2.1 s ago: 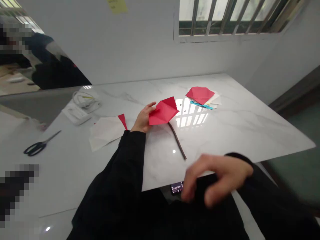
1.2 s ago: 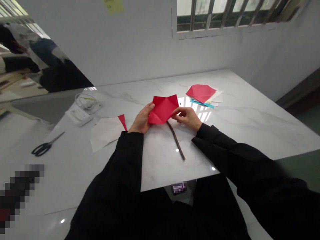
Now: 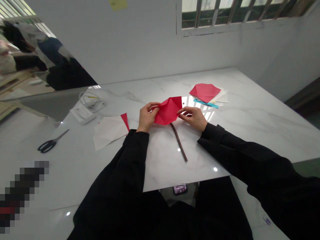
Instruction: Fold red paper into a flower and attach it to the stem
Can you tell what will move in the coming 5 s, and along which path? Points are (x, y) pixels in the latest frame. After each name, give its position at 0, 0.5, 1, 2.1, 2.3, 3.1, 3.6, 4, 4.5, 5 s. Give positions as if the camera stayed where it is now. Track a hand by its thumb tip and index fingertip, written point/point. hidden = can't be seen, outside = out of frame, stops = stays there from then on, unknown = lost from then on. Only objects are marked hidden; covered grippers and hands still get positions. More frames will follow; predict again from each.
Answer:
creased red origami paper: (168, 110) (168, 110) (168, 111) (168, 113) (169, 116) (171, 119) (166, 112) (168, 116) (168, 116) (172, 119)
left hand: (160, 109)/(160, 105) (161, 109)/(160, 105) (160, 110)/(158, 105) (161, 110)/(161, 104) (163, 111)/(164, 105) (167, 111)/(166, 107) (160, 107)/(159, 103) (165, 111)/(162, 105) (164, 111)/(162, 105) (169, 113)/(168, 106)
right hand: (178, 115)/(178, 115) (177, 114)/(179, 114) (177, 114)/(179, 114) (181, 109)/(183, 98) (180, 110)/(182, 106) (180, 110)/(182, 110) (181, 116)/(182, 94) (180, 120)/(176, 100) (178, 122)/(182, 92) (178, 122)/(174, 110)

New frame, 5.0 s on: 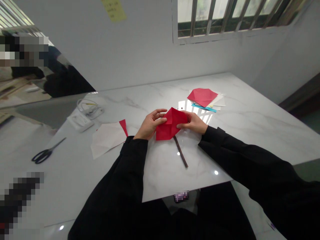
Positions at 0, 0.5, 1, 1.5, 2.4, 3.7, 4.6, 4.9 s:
creased red origami paper: (171, 124) (172, 126) (172, 127) (174, 124) (182, 116) (183, 117) stops
left hand: (169, 119)/(167, 111) (173, 123)/(172, 117) (174, 124)/(173, 117) (176, 121)/(174, 114) (178, 127)/(178, 107) (178, 128)/(180, 124) (183, 132)/(184, 126) (184, 131)/(183, 129)
right hand: (177, 128)/(173, 115) (177, 128)/(173, 117) (176, 127)/(174, 117) (175, 122)/(174, 115) (181, 114)/(181, 111) stops

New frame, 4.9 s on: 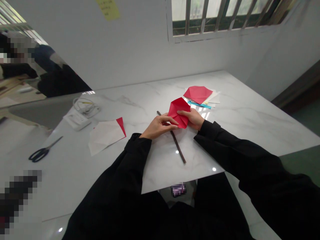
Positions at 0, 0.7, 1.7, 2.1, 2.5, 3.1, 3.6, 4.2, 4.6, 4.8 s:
creased red origami paper: (179, 113) (181, 113) (180, 112) (178, 114) (179, 113) (179, 114) (179, 112) (174, 111) stops
left hand: (179, 128)/(178, 126) (175, 128)/(175, 125) (181, 126)/(180, 124) (180, 130)/(181, 128) (176, 128)/(178, 126) (181, 128)/(180, 127) (178, 120)/(167, 104) (174, 116)/(170, 112) (172, 113)/(170, 111) (169, 110)/(169, 112)

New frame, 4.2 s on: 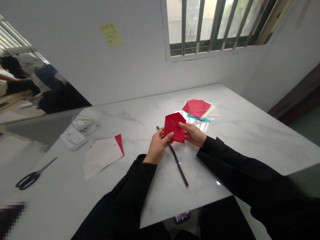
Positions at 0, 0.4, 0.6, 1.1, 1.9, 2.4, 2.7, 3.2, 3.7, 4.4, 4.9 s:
creased red origami paper: (175, 127) (175, 126) (174, 126) (175, 124) (166, 116) (170, 119) (170, 121) (161, 117) (168, 120) (168, 120) (170, 122)
brown stick stem: (174, 154) (174, 154) (174, 154) (174, 154) (174, 154) (174, 154) (174, 154) (173, 157) (158, 168) stops
left hand: (176, 133)/(172, 128) (174, 130)/(171, 127) (170, 127)/(170, 128) (176, 131)/(173, 128) (162, 125)/(157, 124) (165, 126)/(163, 126) (170, 133)/(165, 130) (161, 127)/(157, 127) (169, 132)/(165, 131) (169, 130)/(165, 130) (168, 136)/(169, 130)
right hand: (177, 124)/(175, 125) (176, 132)/(176, 127) (175, 133)/(175, 127) (177, 129)/(178, 121) (178, 130)/(177, 127) (177, 130)/(177, 122) (175, 133)/(174, 128) (168, 154)/(167, 151) (177, 136)/(173, 134) (177, 135)/(175, 122) (178, 133)/(178, 130)

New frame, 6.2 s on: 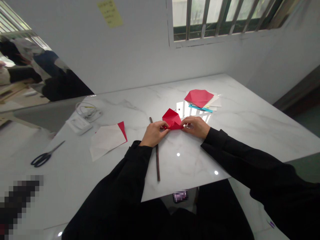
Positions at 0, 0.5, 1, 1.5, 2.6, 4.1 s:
left hand: (169, 130)/(169, 130) (169, 128)/(169, 128) (168, 131)/(169, 128) (167, 130)/(169, 127) (168, 128)/(167, 130) (170, 126)/(173, 124)

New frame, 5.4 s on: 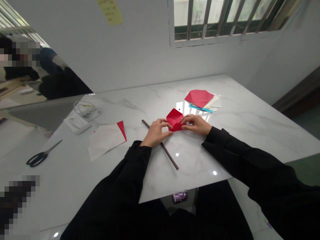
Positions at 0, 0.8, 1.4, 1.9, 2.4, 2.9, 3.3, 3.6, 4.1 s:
left hand: (172, 132)/(171, 130) (173, 133)/(171, 132) (172, 132)/(169, 133) (172, 131)/(170, 131) (164, 131)/(172, 124) (168, 132)/(172, 129) (170, 128)/(169, 130) (170, 127)/(169, 130) (170, 127)/(172, 124)
right hand: (181, 127)/(181, 127) (182, 132)/(180, 128) (183, 130)/(181, 127) (183, 129)/(181, 127) (182, 133)/(180, 130) (182, 129)/(181, 128) (184, 131)/(181, 127) (184, 128)/(181, 124) (183, 127)/(177, 121)

